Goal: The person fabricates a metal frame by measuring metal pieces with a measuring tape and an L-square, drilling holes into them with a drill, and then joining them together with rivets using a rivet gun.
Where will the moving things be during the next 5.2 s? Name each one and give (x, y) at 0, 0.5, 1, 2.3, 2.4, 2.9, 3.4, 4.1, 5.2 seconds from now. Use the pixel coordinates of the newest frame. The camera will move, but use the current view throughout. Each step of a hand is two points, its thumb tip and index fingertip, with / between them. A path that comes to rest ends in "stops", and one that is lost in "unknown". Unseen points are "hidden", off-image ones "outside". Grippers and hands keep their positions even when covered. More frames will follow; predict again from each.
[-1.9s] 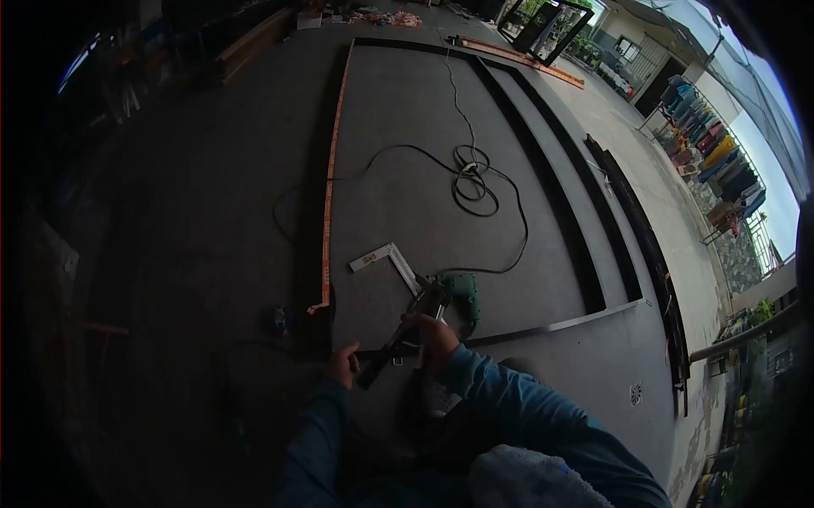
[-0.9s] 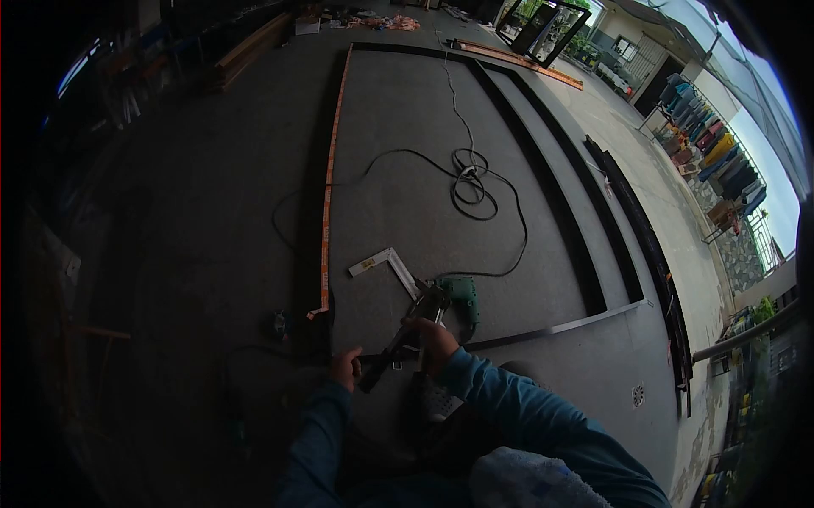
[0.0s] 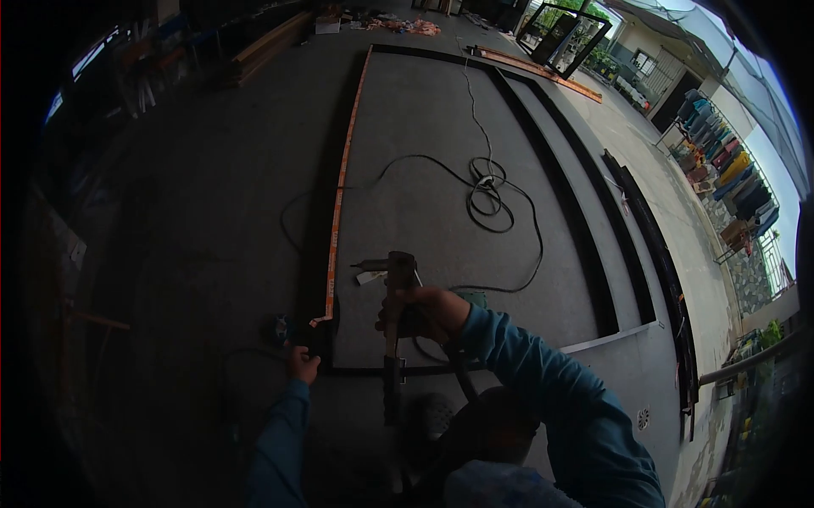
hand rivet gun: (397, 317) (365, 384) (355, 377) (359, 374) (358, 373) (361, 376) (355, 377) stops
left hand: (317, 358)/(306, 349) (326, 366)/(320, 366) stops
right hand: (400, 296)/(385, 297) (369, 369)/(367, 367) (357, 366)/(353, 368) (359, 370)/(348, 380) (358, 369)/(347, 379) (356, 382)/(357, 385) (369, 374)/(363, 380) (348, 363)/(341, 380) (347, 374)/(341, 381)

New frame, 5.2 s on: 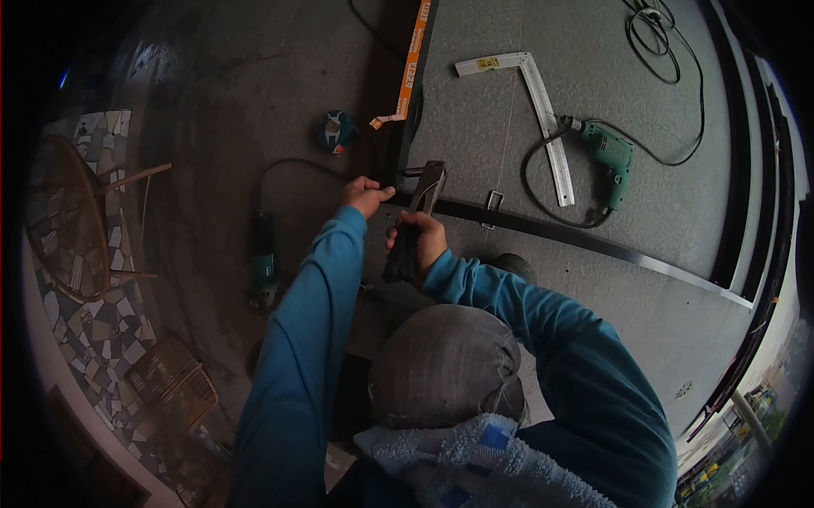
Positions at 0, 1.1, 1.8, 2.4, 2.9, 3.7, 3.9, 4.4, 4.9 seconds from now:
hand rivet gun: (418, 213) (572, 324) stops
green corded electric drill: (609, 151) (609, 151) (608, 153) (603, 148) (632, 185) (560, 181) (551, 179) (496, 177) (493, 177)
left hand: (392, 189)/(378, 189) (390, 190)/(373, 174) (413, 193)/(394, 181) (402, 185)/(403, 189) (400, 191)/(398, 181) (392, 195)/(397, 182) (393, 188)/(397, 176) (397, 173)/(398, 174) (385, 191)/(399, 184)
right hand: (407, 211)/(396, 222) (552, 366)/(555, 359) (609, 177)/(635, 171) (614, 159)/(607, 164) (654, 228)/(625, 198) (583, 216)/(550, 187) (579, 207)/(547, 181) (513, 168)/(496, 179) (508, 165)/(490, 178)

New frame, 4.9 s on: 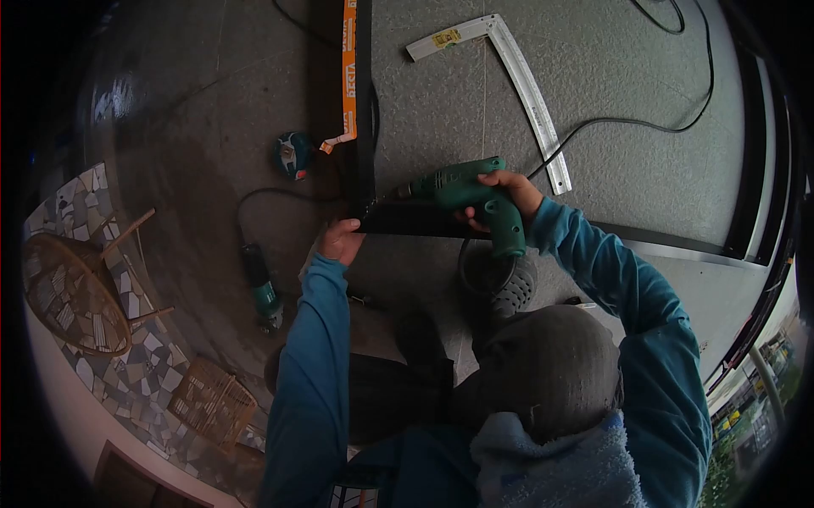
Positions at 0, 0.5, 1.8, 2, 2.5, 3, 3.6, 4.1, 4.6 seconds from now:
green corded electric drill: (468, 187) (468, 189) (466, 193) (466, 193) (468, 193) (455, 194) (602, 147) (596, 160) (597, 207)
left hand: (353, 221)/(368, 206) (355, 216)/(364, 200) (363, 184)/(361, 193) (365, 183)/(365, 189) (366, 182)/(365, 194) (368, 188)/(365, 202) (340, 215)/(327, 216) (315, 265)/(317, 259) (333, 263)/(333, 259)
right hand: (481, 179)/(465, 190) (483, 180)/(464, 190) (475, 181)/(458, 196) (474, 181)/(459, 196) (473, 182)/(455, 196) (460, 195)/(448, 204) (629, 162)/(604, 149) (615, 173)/(618, 181) (554, 291)/(561, 281)

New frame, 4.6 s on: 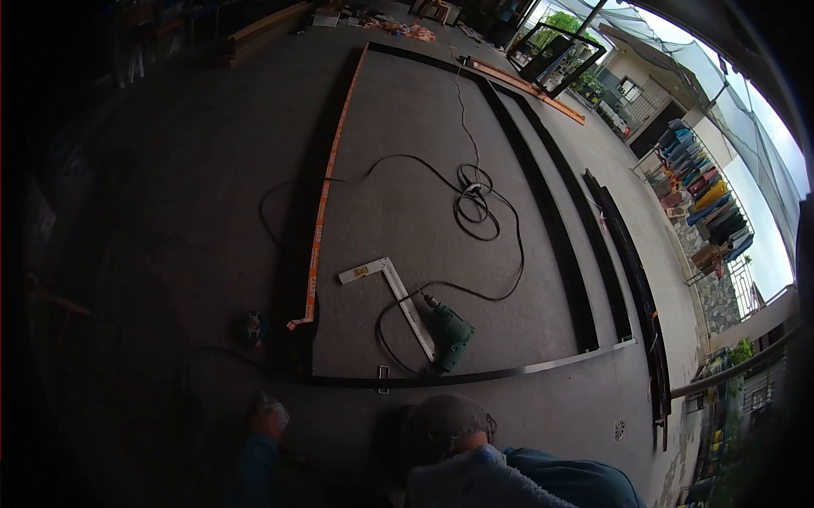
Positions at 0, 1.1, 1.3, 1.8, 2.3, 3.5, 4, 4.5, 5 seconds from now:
hand rivet gun: hidden (495, 419) (489, 390) (348, 360) (324, 378) (322, 378) (311, 374) (289, 383) (290, 383)
small metal rivet: hidden hidden hidden (281, 369) hidden hidden hidden hidden (253, 375)
left hand: (273, 422)/(272, 420) (276, 426)/(274, 422) (268, 417)/(267, 413) (275, 379)/(276, 377) (257, 391)/(257, 386) (253, 389)/(255, 386) (243, 384)/(245, 380) (224, 372)/(227, 369) (224, 377)/(228, 374)
right hand: (454, 430)/(457, 425) (488, 431)/(493, 425) (484, 405)/(484, 385) (362, 381)/(350, 357) (340, 396)/(324, 376) (336, 396)/(318, 376) (324, 392)/(307, 366) (297, 409)/(287, 382) (299, 403)/(284, 378)

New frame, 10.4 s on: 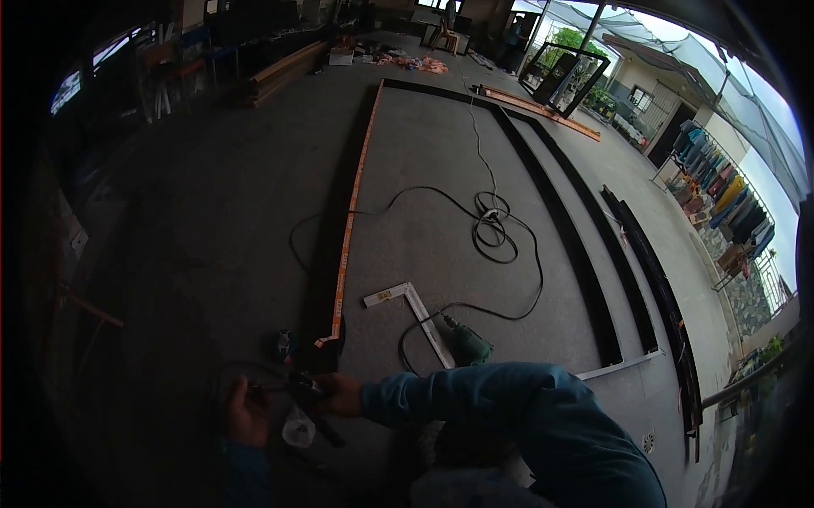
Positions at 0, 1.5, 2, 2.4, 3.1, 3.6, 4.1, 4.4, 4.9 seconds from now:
hand rivet gun: (307, 390) (306, 392) (307, 391) (309, 388) (311, 396) (307, 401) (313, 404) stops
left hand: (241, 380)/(244, 380) (240, 382)/(243, 381) (241, 382)/(242, 381) (252, 383)/(251, 381) (260, 387)/(260, 388) (255, 386)/(256, 384) (261, 388)/(262, 385) stops
right hand: (314, 411)/(301, 386) (314, 412)/(301, 390) (315, 410)/(302, 389) (315, 409)/(305, 389) (338, 423)/(309, 386) (313, 429)/(312, 411) (316, 427)/(313, 407) stops

